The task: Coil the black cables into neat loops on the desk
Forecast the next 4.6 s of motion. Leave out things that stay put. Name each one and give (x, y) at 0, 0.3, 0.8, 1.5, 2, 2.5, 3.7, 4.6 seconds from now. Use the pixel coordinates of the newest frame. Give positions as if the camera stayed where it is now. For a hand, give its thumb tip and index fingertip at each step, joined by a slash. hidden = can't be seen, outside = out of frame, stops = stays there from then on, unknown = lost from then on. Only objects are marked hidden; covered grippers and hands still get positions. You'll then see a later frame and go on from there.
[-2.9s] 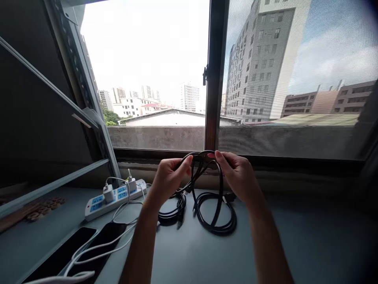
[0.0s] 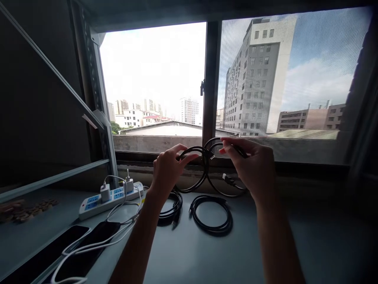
black HDMI cable: (207, 166) (205, 174) (204, 164) (198, 172) (205, 182) (216, 200) (205, 161) (199, 155)
left hand: (197, 153)/(188, 153) (198, 158)/(182, 170) (176, 141)/(172, 157) (167, 135)/(159, 157) (196, 151)/(189, 168) (206, 156)/(208, 177) (183, 149)/(199, 151) (165, 136)/(172, 145)
right hand: (225, 142)/(221, 140) (222, 147)/(219, 143) (242, 144)/(240, 144) (245, 141)/(241, 141) (215, 154)/(216, 162) (209, 152)/(215, 164) (213, 153)/(214, 162) (247, 141)/(239, 143)

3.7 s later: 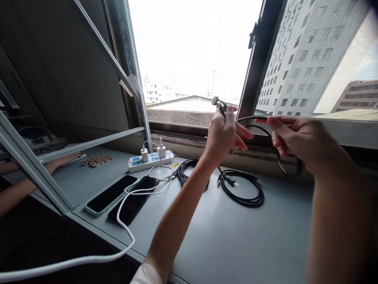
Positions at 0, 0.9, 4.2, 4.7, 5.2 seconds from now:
black HDMI cable: (254, 128) (246, 121) (280, 128) (274, 130) (269, 132)
left hand: (230, 111)/(250, 115) (210, 94)/(216, 106) (223, 96)/(227, 117) (255, 98)/(242, 117) (242, 114)/(230, 122)
right hand: (265, 120)/(264, 131) (321, 105)/(304, 110) unknown

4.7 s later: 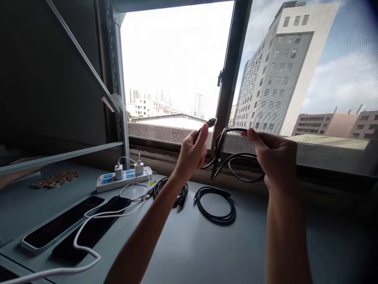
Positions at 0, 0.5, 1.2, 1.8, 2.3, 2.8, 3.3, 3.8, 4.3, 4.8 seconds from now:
black HDMI cable: (229, 154) (225, 155) (222, 151) (247, 152) (233, 153) (227, 151) (208, 161) (213, 161) (221, 153) (211, 165)
left hand: (211, 129)/(205, 142) (206, 139)/(196, 146) (204, 125)/(191, 137) (194, 132)/(194, 140) (223, 156)/(224, 158) (219, 154)/(211, 159) (205, 140)/(197, 150) (202, 134)/(203, 142) (198, 122)/(205, 132) (173, 115)/(181, 140)
right hand: (247, 130)/(244, 133) (228, 138)/(228, 139) (269, 124)/(259, 127) (324, 122)/(321, 145) (267, 123)/(264, 141) (272, 126)/(260, 130) (228, 150)/(233, 142) (227, 148)/(223, 140) (246, 138)/(248, 134) (221, 146)/(223, 143)

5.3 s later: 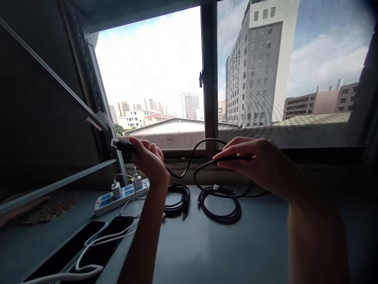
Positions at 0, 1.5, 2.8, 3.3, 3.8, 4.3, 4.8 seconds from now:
black HDMI cable: (198, 164) (203, 162) (224, 150) (238, 140) (255, 141) (244, 154) (200, 186)
left hand: (129, 136)/(147, 152) (130, 136)/(144, 150) (157, 123)/(170, 125) (184, 135)/(188, 162) (171, 137)/(186, 143) (187, 144)/(199, 139) (201, 138)/(217, 149)
right hand: (219, 164)/(213, 162) (226, 151)/(223, 161) (245, 133)/(254, 131) (263, 120)/(276, 116) (298, 109)/(317, 107) (278, 122)/(284, 112) (200, 165)/(196, 154)

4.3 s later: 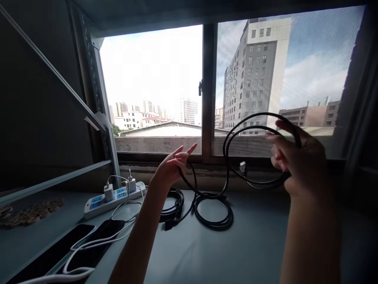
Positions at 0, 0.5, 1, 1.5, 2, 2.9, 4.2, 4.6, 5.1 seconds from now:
black HDMI cable: (236, 162) (194, 190) (181, 179) (196, 164) (197, 169) (204, 171) (204, 140) (201, 145) (199, 154)
left hand: (184, 149)/(196, 145) (198, 145)/(212, 156) (195, 151)/(191, 157) (204, 167)/(189, 168) (179, 154)/(188, 158) (192, 155)/(188, 148) (184, 136)/(187, 154) (178, 139)/(178, 146) (187, 144)/(186, 143)
right hand: (266, 134)/(272, 126) (195, 171)/(192, 160) (199, 160)/(201, 162) (198, 161)/(206, 138) (201, 154)/(208, 172) (212, 153)/(228, 171) (223, 139)/(227, 140) (217, 146)/(226, 120) (213, 145)/(213, 139)

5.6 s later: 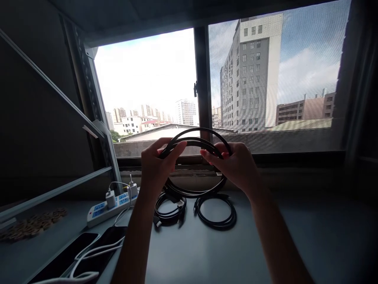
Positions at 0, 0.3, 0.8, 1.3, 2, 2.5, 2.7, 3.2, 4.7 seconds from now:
black HDMI cable: (196, 162) (195, 157) (205, 161) (205, 166) (205, 183) (208, 187) (208, 184) (201, 173) (182, 181)
left hand: (185, 144)/(181, 146) (183, 140)/(176, 143) (192, 140)/(185, 157) (192, 142)/(182, 167) (195, 146)/(198, 175) (201, 163)/(216, 181) (211, 167)/(192, 186) (182, 140)/(179, 165) (172, 149)/(161, 152)
right hand: (200, 151)/(213, 163) (204, 148)/(212, 152) (211, 145)/(214, 126) (209, 146)/(208, 129) (209, 146)/(204, 147) (211, 150)/(204, 145) (211, 146)/(209, 147) (200, 149)/(213, 161) (193, 160)/(187, 150)

